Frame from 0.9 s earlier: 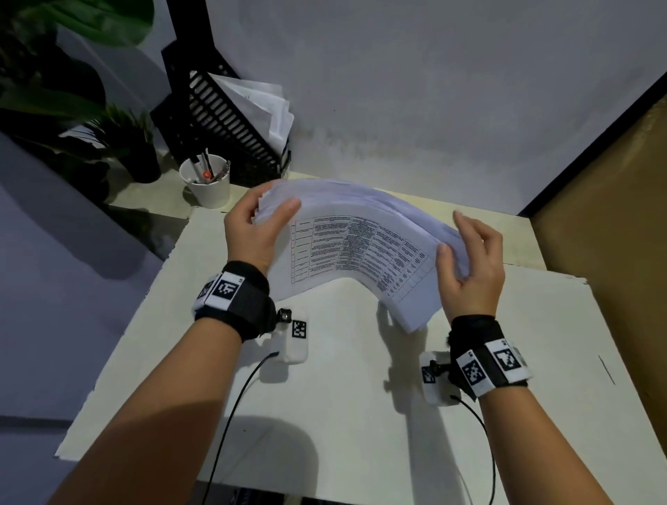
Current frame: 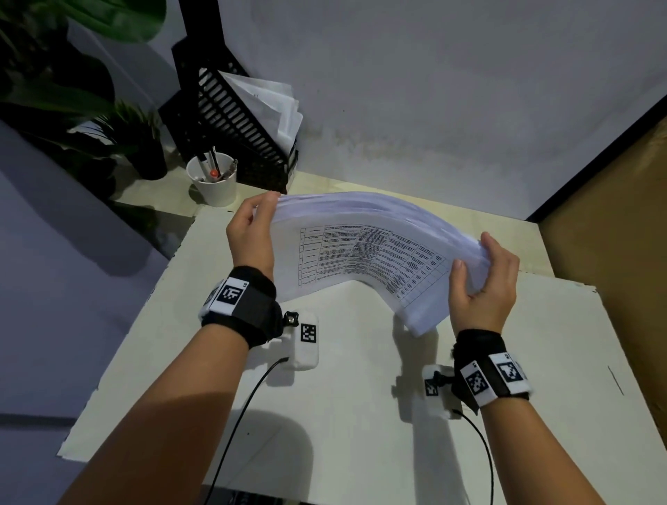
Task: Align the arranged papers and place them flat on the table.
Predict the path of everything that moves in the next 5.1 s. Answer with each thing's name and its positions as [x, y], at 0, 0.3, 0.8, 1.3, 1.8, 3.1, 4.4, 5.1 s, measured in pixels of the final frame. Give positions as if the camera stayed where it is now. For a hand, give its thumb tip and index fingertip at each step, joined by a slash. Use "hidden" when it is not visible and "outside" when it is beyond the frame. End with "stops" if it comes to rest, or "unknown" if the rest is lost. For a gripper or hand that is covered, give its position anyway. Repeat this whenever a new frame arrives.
stack of printed papers: [372, 253] [373, 249] [371, 245] [368, 253] [378, 253] [376, 211] stops
left hand: [274, 193]/[282, 198] [310, 221]/[289, 210] [289, 236]/[284, 207] [284, 255]/[286, 228] [341, 224]/[338, 148] [311, 230]/[309, 220] [326, 96]/[330, 115] [312, 190]/[316, 171]
right hand: [462, 262]/[487, 237] [441, 272]/[483, 251] [438, 272]/[451, 257] [427, 292]/[458, 269] [429, 288]/[457, 271] [414, 255]/[420, 235] [454, 171]/[466, 139] [424, 231]/[437, 211]

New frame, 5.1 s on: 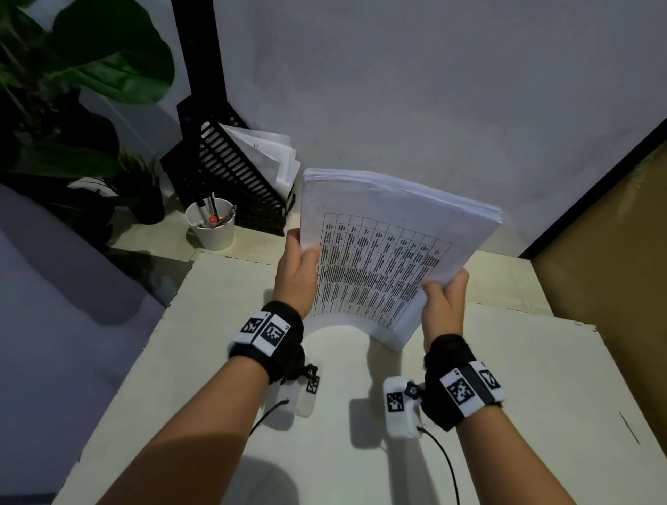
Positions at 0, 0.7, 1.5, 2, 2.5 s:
stack of printed papers: [380, 257] [379, 261] [336, 361] stops
left hand: [315, 243]/[319, 225] [311, 277]/[317, 276] [273, 356]/[273, 346] [273, 354]/[274, 348] [277, 347]/[275, 357]
right hand: [426, 281]/[438, 260] [415, 313]/[421, 305] [391, 378]/[391, 385] [386, 378]/[394, 367] [397, 355]/[407, 349]

